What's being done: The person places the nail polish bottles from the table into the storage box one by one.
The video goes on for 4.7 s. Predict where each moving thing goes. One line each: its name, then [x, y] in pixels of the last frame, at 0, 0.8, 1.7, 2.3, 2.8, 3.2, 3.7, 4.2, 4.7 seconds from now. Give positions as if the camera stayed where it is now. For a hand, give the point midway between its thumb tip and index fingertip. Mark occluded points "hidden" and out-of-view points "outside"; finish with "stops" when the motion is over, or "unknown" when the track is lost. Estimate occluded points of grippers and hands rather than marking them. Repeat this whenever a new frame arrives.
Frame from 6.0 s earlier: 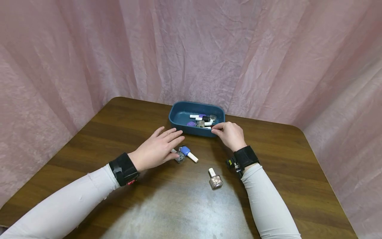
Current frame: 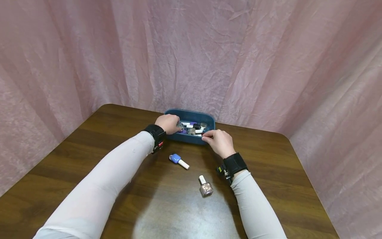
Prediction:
left hand: [178, 128] [179, 131] [180, 128] [186, 125] [189, 132] [192, 140] [193, 149] [191, 160] [187, 162]

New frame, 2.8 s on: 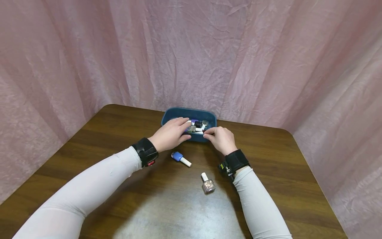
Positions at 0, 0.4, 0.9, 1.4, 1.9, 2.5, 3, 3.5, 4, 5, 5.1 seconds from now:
blue nail polish bottle with white cap: [181, 159] [181, 159] [181, 159] [181, 159] [181, 159] [183, 160] [183, 158] [183, 159] [183, 160] [185, 152] [185, 149]
left hand: [190, 130] [193, 138] [194, 148] [192, 158] [189, 160] [183, 162] [181, 160] [180, 160] [180, 160] [182, 152] [182, 150]

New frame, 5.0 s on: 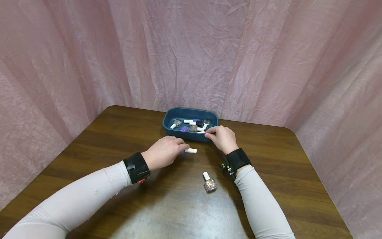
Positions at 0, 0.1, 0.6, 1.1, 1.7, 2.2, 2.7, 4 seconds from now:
blue nail polish bottle with white cap: [186, 151] [186, 148] [185, 137] [185, 125] [182, 119] [181, 120] [182, 122] [181, 123]
left hand: [183, 151] [183, 149] [182, 138] [181, 127] [180, 121] stops

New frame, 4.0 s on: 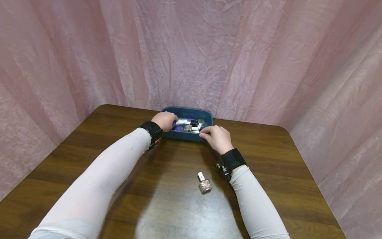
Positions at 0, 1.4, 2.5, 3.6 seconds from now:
left hand: [174, 123] [175, 123] [185, 128] [195, 156]

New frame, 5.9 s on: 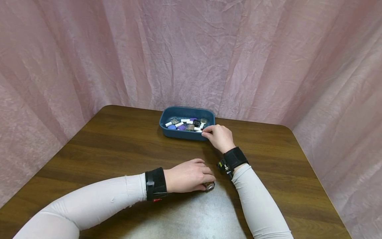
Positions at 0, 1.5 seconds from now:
rose-gold glitter nail polish bottle: [209, 185] [206, 173]
left hand: [208, 186] [204, 172]

